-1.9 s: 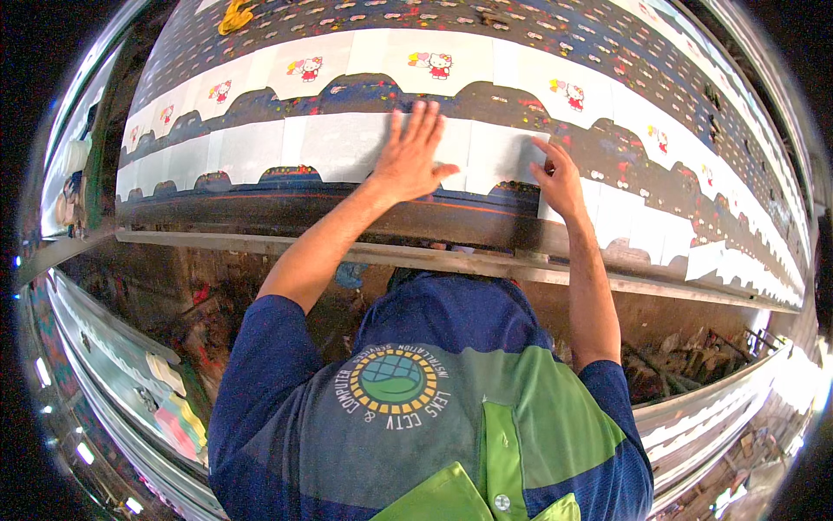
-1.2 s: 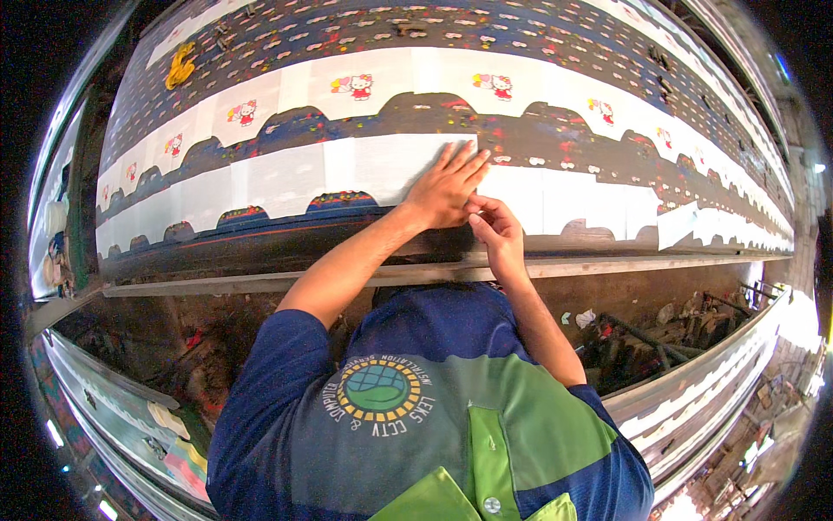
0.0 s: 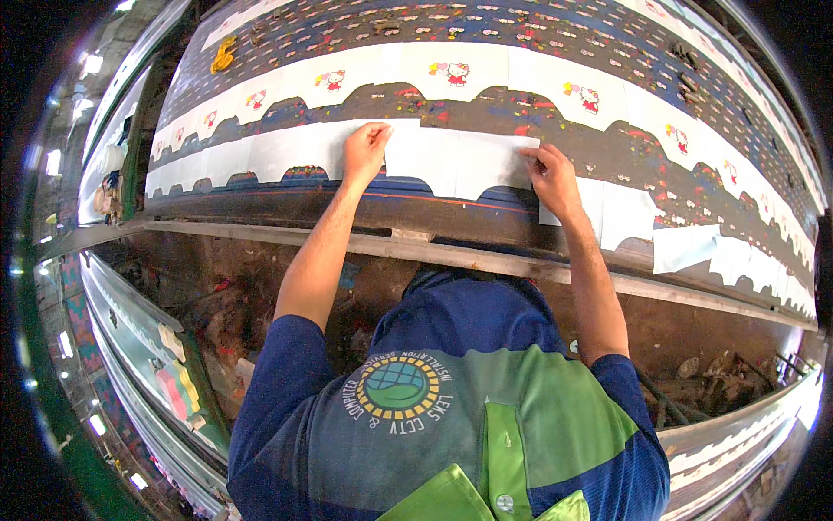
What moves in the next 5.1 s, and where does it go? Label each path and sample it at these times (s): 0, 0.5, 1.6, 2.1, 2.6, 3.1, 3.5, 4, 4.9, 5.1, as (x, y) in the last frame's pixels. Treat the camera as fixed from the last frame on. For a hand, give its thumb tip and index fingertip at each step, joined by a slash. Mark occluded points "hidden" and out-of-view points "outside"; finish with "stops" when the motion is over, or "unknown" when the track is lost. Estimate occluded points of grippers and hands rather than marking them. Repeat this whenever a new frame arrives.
white fabric panel: (618, 212) (618, 212) (618, 212) (617, 238) (581, 190) (578, 173) stops
white fabric panel: (685, 247) (685, 247) (685, 247) (685, 247) (685, 247) (685, 247) (685, 247) (685, 247) (696, 271) (681, 258)
left hand: (389, 130)/(388, 129) (407, 121)/(400, 111) (564, 224)/(561, 191) (602, 278)/(612, 277) (515, 161)/(514, 155) (521, 142)/(520, 131) (537, 159)/(536, 129) (604, 202)/(601, 162) (687, 306)/(689, 302) (659, 248)/(655, 243)
right hand: (531, 166)/(522, 153) (541, 159)/(536, 143) (637, 192)/(635, 180) (631, 219)/(617, 217) (631, 199)/(625, 187) (629, 184)/(628, 166) (631, 185)/(629, 167) (629, 182)/(628, 164) (701, 249)/(694, 248) (702, 246)/(699, 239)

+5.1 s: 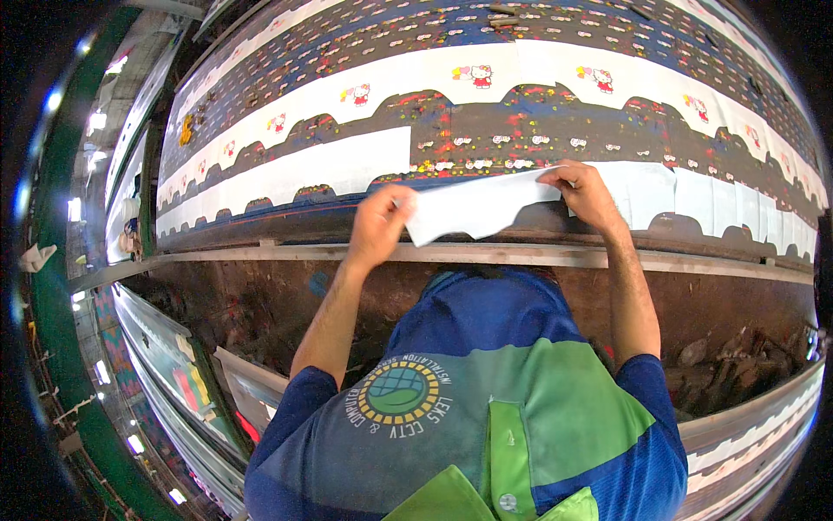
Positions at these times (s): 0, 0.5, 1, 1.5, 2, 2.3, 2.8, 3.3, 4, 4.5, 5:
white fabric panel: (479, 206) (457, 151) (441, 154) stops
white fabric panel: (638, 194) (638, 194) (638, 194) (638, 194) (638, 194) (638, 194) (638, 194) (638, 194) (632, 169) (591, 157) (574, 153)
left hand: (411, 204)/(413, 200) (395, 136)/(390, 136) (431, 155)/(411, 123) (564, 195)/(544, 144) (603, 95)/(595, 45) unknown
right hand: (556, 183)/(542, 177) (524, 145)/(517, 130) (526, 147)/(520, 130) (587, 145)/(591, 124) (646, 172)/(645, 156) (644, 170)/(643, 155) (642, 173)/(640, 156) (644, 170)/(643, 155) (678, 169)/(674, 169) (641, 171)/(640, 145) (637, 164)/(627, 138)

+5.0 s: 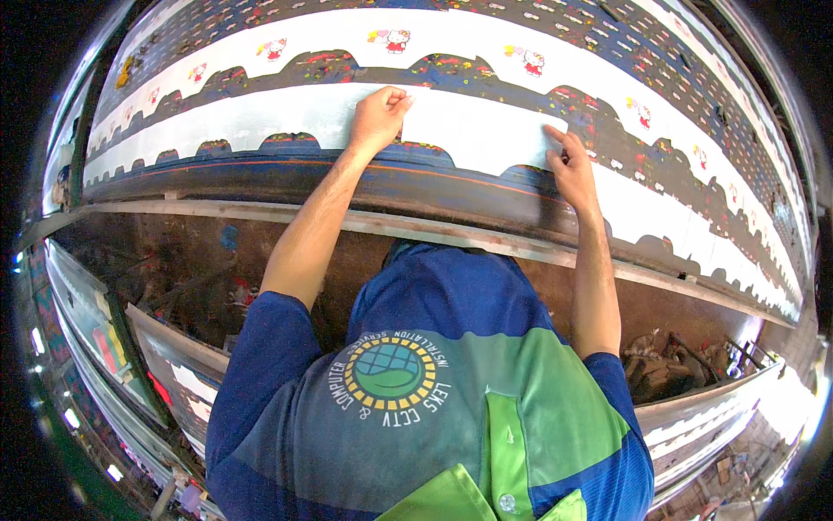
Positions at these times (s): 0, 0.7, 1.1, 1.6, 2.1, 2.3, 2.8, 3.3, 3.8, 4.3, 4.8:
white fabric panel: (476, 130) (479, 129) (495, 131) stops
white fabric panel: (623, 206) (623, 206) (623, 206) (623, 206) (623, 206) (623, 209) (605, 194) (590, 162) stops
left hand: (411, 100)/(405, 100) (418, 107)/(413, 91) (491, 156)/(472, 102) (571, 202)/(574, 160) (588, 195)/(587, 176) (596, 200)/(601, 195) (550, 157)/(548, 126) (530, 120)/(519, 93) (560, 158)/(557, 122) (640, 226)/(640, 181) (653, 210)/(654, 194)
right hand: (551, 153)/(546, 125) (549, 150)/(546, 123) (547, 152)/(544, 124) (623, 186)/(625, 164) (636, 215)/(628, 201) (635, 216)/(625, 210) (641, 199)/(632, 191) (629, 182)/(632, 166) (631, 181)/(632, 166) (652, 197)/(655, 181) (686, 237)/(685, 229)

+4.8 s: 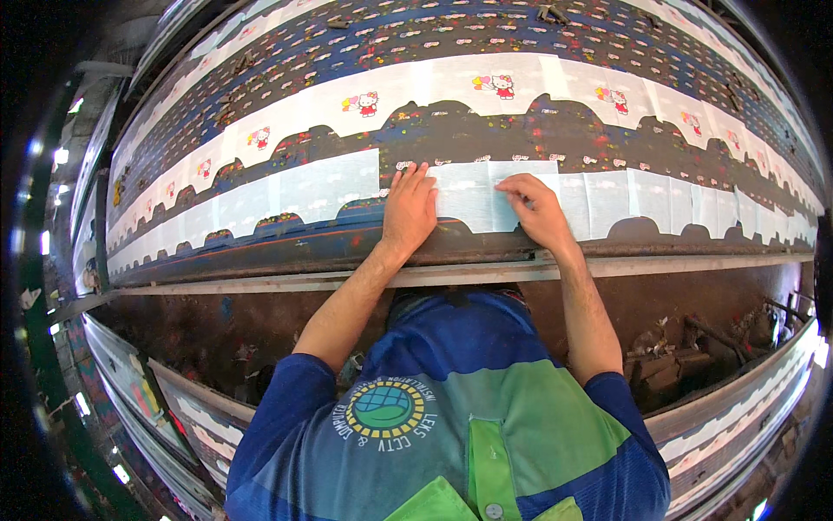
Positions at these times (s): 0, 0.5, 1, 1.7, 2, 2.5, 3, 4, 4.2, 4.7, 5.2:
white fabric panel: (487, 195) (432, 161) (427, 177) stops
white fabric panel: (596, 204) (596, 204) (596, 204) (596, 204) (596, 204) (579, 206) (594, 226) (550, 165) stops
left hand: (435, 191)/(429, 173) (367, 143)/(372, 136) (360, 162)/(357, 161) (390, 174)/(376, 151) (480, 190)/(453, 148) (534, 213)/(532, 195) (566, 249)/(566, 240) (481, 153)/(475, 130) (514, 177)/(509, 145) (617, 229)/(615, 180) (623, 190)/(618, 176)
right hand: (512, 200)/(499, 191) (505, 163)/(488, 161) (496, 178)/(492, 159) (496, 172)/(493, 150) (529, 171)/(527, 149) (603, 188)/(593, 180) (615, 203)/(603, 203) (599, 170)/(594, 150) (599, 170)/(593, 151) (638, 180)/(635, 163) (681, 200)/(676, 192)

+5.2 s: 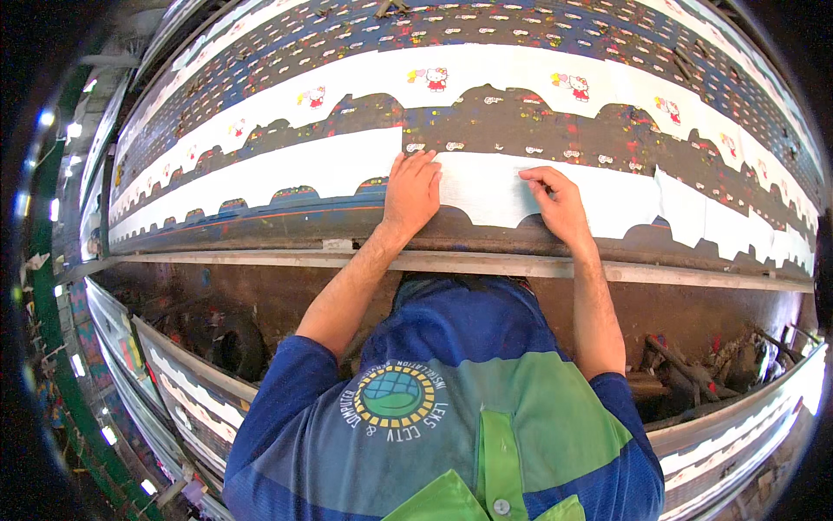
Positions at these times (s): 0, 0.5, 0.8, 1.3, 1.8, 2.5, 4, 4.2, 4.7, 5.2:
white fabric panel: (487, 189) (489, 208) (457, 169) (453, 156) (454, 154) (434, 156) stops
white fabric panel: (609, 202) (609, 202) (609, 202) (609, 202) (609, 202) (609, 202) (572, 163) (572, 161) (578, 164) (578, 164)
left hand: (440, 176)/(437, 161) (443, 211)/(444, 192) (389, 144)/(384, 139) (392, 130)/(387, 130) (393, 130)/(387, 131) (501, 168)/(473, 128) (509, 144)/(508, 133) (508, 142)/(506, 130) (538, 152)/(521, 120) (648, 189)/(635, 159)
right hand: (532, 183)/(522, 174) (543, 184)/(527, 183) (533, 164)/(524, 158) (527, 155)/(523, 141) (530, 150)/(528, 138) (612, 171)/(608, 161) (624, 171)/(621, 153) (624, 169)/(622, 151) (621, 170)/(619, 153) (685, 195)/(681, 185)

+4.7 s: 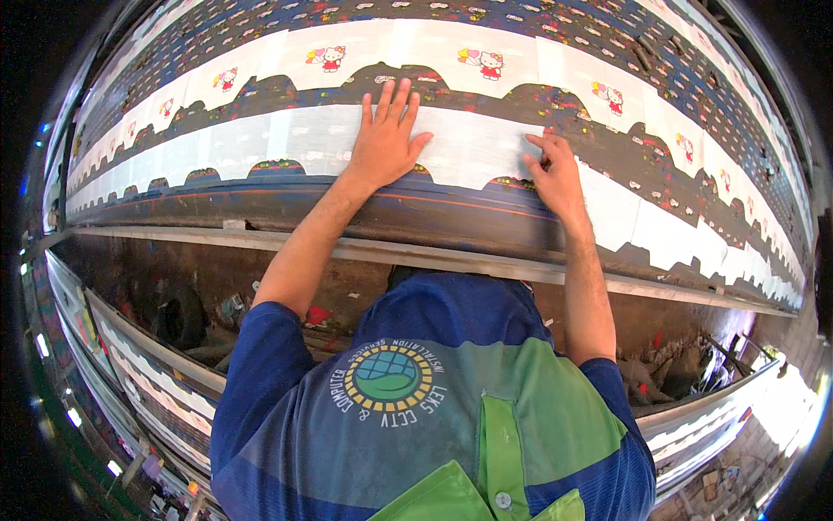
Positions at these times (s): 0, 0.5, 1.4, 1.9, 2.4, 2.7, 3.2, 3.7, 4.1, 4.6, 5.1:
white fabric panel: (607, 211) (607, 211) (583, 177) (582, 174) (601, 184) stops
white fabric panel: hidden (681, 246) (681, 246) (681, 246) (681, 246) (681, 246) (679, 248) (685, 231) (678, 221) (652, 200) (644, 196)
left hand: (429, 134)/(414, 99) (565, 180)/(554, 146) (514, 131)/(498, 125) (516, 132)/(502, 129) (523, 137)/(506, 111) (609, 186)/(591, 146) (629, 213)/(633, 203) (649, 185)/(649, 187) (631, 190)/(635, 178) (615, 172)/(617, 154) (625, 184)/(618, 145)
right hand: (530, 157)/(530, 137) (611, 192)/(609, 180) (622, 175)/(616, 163) (624, 167)/(621, 155) (622, 170)/(619, 149) (667, 200)/(667, 181) (679, 233)/(678, 225) (685, 231)/(684, 225) (694, 227)/(699, 211) (679, 211)/(683, 194) (676, 211)/(681, 193)

